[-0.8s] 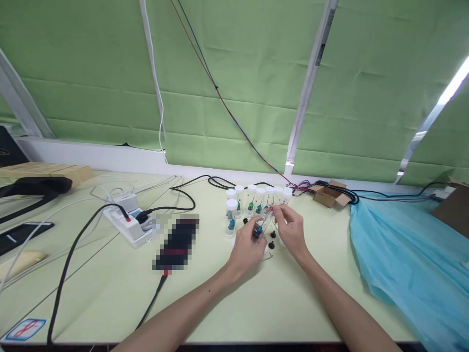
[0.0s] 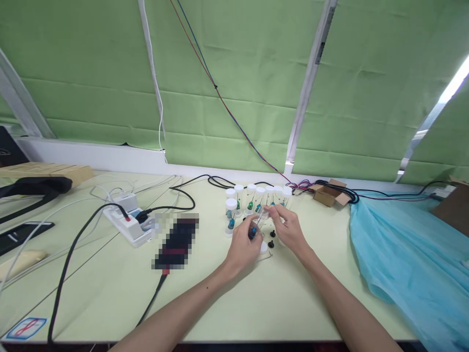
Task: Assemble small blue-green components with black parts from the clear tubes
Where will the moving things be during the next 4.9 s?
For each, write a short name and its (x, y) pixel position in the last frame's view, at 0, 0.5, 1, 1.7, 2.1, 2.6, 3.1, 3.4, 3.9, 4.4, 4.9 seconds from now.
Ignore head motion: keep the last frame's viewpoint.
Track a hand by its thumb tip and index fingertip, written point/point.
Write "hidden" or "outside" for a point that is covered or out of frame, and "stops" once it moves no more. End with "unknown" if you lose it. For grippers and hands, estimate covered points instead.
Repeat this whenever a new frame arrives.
white tube cap: (264, 247) (264, 247) (264, 247) (264, 247) (264, 247) (264, 247) (264, 247) (264, 247) (264, 247) (267, 225) (270, 206)
small metal hex key: (267, 256) (267, 256) (267, 256) (264, 247) (263, 242) (269, 217) (266, 215) (266, 215) hidden hidden hidden
left hand: (259, 232)/(262, 218) (257, 229)/(257, 217) (257, 229)/(257, 217) (257, 229)/(257, 218) (257, 228)/(255, 217) (257, 229)/(257, 219) (261, 236)/(264, 223) (261, 236)/(265, 222) (257, 228)/(258, 216) (257, 223)/(254, 209) (260, 224)/(256, 212)
right hand: (271, 209)/(262, 212) (272, 241)/(271, 243) (274, 256)/(267, 262) (265, 243)/(268, 252) (267, 238)/(266, 244) (272, 215)/(272, 219) (270, 209)/(271, 212) (270, 209)/(271, 211) (271, 209)/(270, 213) (260, 242)/(257, 240) (273, 207)/(268, 201)

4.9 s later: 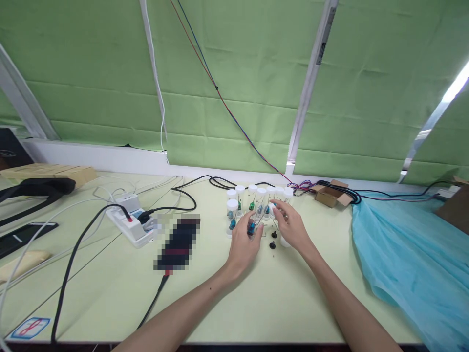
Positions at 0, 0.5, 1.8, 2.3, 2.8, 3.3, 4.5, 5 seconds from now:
clear plastic tube: (256, 220) (261, 222) (263, 227) (262, 228) (262, 228) (262, 229) (265, 226) (273, 217)
blue-green component with stem: (252, 227) (255, 229) (257, 234) (256, 235) (256, 236) (258, 235) (259, 233) (270, 222)
white tube cap: (272, 207) (270, 211) (273, 214) (272, 214) (271, 213) (271, 214) (274, 211) (280, 201)
left hand: (261, 224)/(257, 213) (264, 230)/(263, 216) (268, 234)/(266, 219) (269, 234)/(266, 220) (268, 234)/(267, 220) (268, 233)/(272, 226) (272, 230)/(274, 223) (268, 234)/(269, 218)
right hand: (275, 208)/(269, 202) (275, 205)/(267, 209) (270, 211)/(265, 215) (270, 210)/(266, 217) (270, 211)/(264, 216) (263, 217)/(263, 213) (269, 212)/(265, 210) (274, 202)/(271, 196)

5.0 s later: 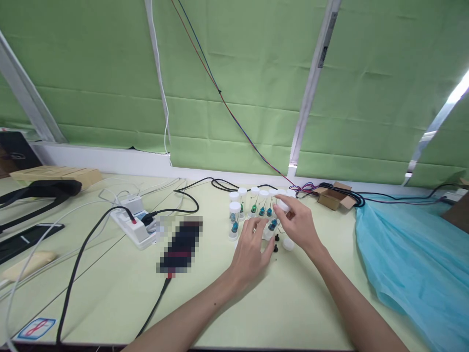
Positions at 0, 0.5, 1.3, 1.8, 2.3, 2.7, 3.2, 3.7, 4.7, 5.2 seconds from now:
clear plastic tube: (276, 220) (253, 216) (243, 222) (244, 217) stops
blue-green component with stem: (273, 225) (252, 216) (243, 223) stops
white tube cap: (283, 204) (257, 202) (245, 202) stops
blue-green component with stem: hidden (249, 237) (249, 237) (250, 234) (251, 231) (252, 230) (260, 233) stops
left hand: (271, 237)/(272, 221) (280, 263)/(274, 275) (272, 256)/(271, 265) (247, 245)/(256, 240) (247, 250)/(258, 248) (251, 246)/(261, 248) (259, 236)/(265, 237) (261, 228)/(264, 231) (261, 237)/(266, 232) (262, 238)/(268, 234)
right hand: (277, 205)/(273, 199) (254, 205)/(252, 197) (243, 213)/(241, 198) (265, 211)/(262, 208) (272, 227)/(265, 227) (266, 230)/(261, 233) (266, 230)/(264, 236) (267, 224)/(266, 230) (270, 218)/(271, 221) (268, 220)/(270, 222)

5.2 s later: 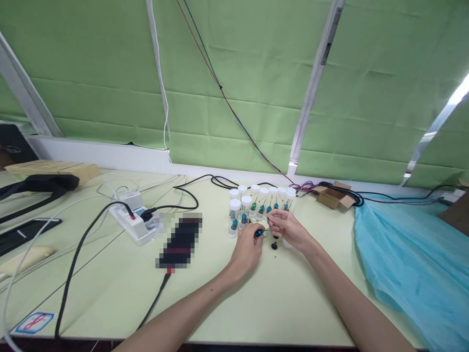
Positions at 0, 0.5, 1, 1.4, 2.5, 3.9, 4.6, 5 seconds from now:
left hand: (261, 235)/(268, 232) (268, 239)/(276, 234) (263, 231)/(267, 228) (262, 230)/(263, 227) (263, 232)/(266, 230) (269, 236)/(267, 230) (269, 226)/(269, 232) (266, 222)/(265, 231)
right hand: (268, 218)/(270, 219) (268, 216)/(269, 219) (273, 218)/(272, 222) (272, 237)/(269, 238) (278, 254)/(281, 261) (270, 227)/(273, 236) (269, 225)/(273, 234) (266, 224)/(270, 233)

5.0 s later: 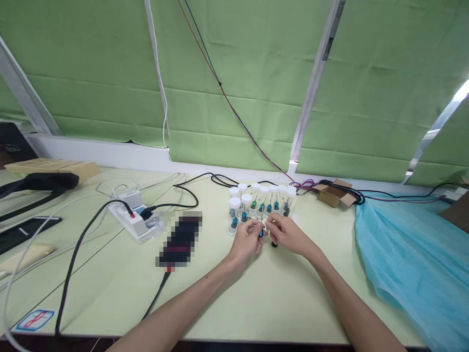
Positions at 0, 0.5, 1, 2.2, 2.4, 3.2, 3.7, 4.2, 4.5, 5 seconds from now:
right hand: (266, 222)/(270, 231) (264, 224)/(269, 234) (263, 226)/(271, 237) (269, 219)/(272, 228) (271, 222)/(270, 228) (268, 234)/(263, 231) (272, 231)/(268, 229) (276, 214)/(277, 217) (275, 213)/(280, 206) (274, 210)/(272, 208)

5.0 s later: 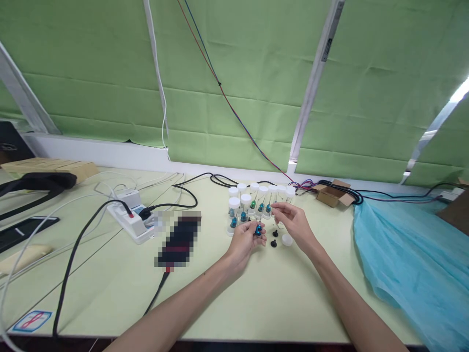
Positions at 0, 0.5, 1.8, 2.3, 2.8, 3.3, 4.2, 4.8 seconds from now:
small metal hex key: (271, 208) (267, 212) (263, 220) (263, 220) (263, 219) (265, 220) stops
right hand: (273, 210)/(271, 208) (270, 212)/(267, 215) (269, 213)/(260, 222) (268, 216)/(260, 223) (267, 217)/(264, 224) (267, 215)/(268, 226) (274, 209)/(270, 221) (278, 207)/(273, 217)

